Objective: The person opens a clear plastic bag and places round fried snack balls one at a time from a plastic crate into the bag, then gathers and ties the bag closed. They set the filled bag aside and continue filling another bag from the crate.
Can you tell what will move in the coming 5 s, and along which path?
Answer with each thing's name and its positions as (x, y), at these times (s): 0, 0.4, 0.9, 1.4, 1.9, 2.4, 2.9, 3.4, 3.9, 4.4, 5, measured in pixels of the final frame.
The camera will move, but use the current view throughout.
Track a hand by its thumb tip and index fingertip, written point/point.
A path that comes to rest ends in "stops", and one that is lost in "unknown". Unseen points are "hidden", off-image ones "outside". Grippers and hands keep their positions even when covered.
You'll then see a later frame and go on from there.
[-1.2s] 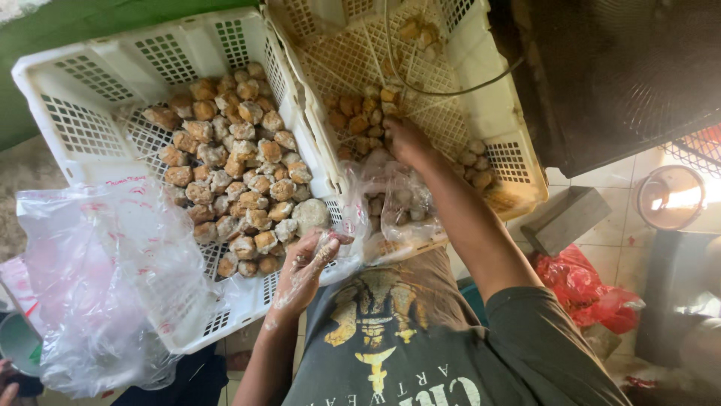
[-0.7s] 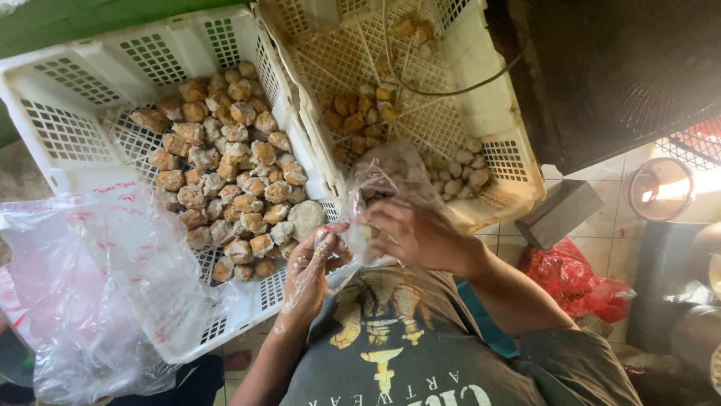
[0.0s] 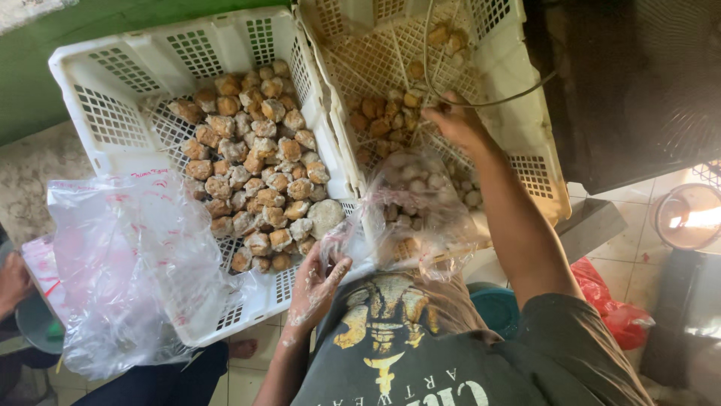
clear plastic bag: (411, 209) (407, 198) (405, 212) (403, 211) (404, 201) (407, 208) (407, 210) (416, 209) (409, 214) (399, 218) (400, 203)
handful of pale snack balls: hidden hidden hidden hidden hidden hidden hidden hidden (396, 87) (403, 145) (414, 243)
left hand: (349, 260)/(346, 245) (348, 252)/(364, 246) (364, 267)/(369, 254) (353, 254)/(371, 243) (364, 244)/(380, 224) (359, 245)/(371, 254) (351, 251)/(364, 230) (345, 254)/(360, 243) (334, 252)/(350, 235) (338, 253)/(358, 260) (346, 236)/(365, 243)
right hand: (424, 117)/(435, 105) (396, 234)/(389, 212) (395, 137)/(385, 100) (411, 122)/(410, 97) (398, 229)/(395, 211) (428, 160)/(430, 159) (405, 110)/(391, 84) (452, 68)/(461, 27) (394, 81)/(398, 66) (393, 100)/(382, 78) (414, 223)/(402, 219)

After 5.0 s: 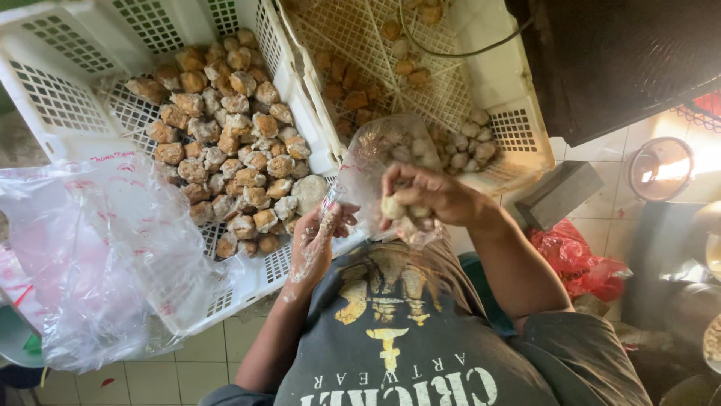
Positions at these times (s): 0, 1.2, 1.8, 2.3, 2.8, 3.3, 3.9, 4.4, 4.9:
clear plastic bag: (385, 169) (389, 172) (394, 175) (394, 171) (384, 171) (384, 176) (372, 177) stops
left hand: (333, 208)/(353, 214) (314, 208)/(326, 193) (328, 225)/(336, 227) (328, 223)/(338, 217) (303, 217)/(316, 206) (306, 222)/(314, 212) (302, 225)/(310, 201) stops
right hand: (402, 187)/(389, 185) (471, 154)/(464, 134) (454, 169)/(458, 161) (362, 200)/(368, 160) (446, 168)/(448, 136) (462, 147)/(459, 138) (405, 154)/(397, 132) (443, 121)/(448, 104) (443, 163)/(427, 142)

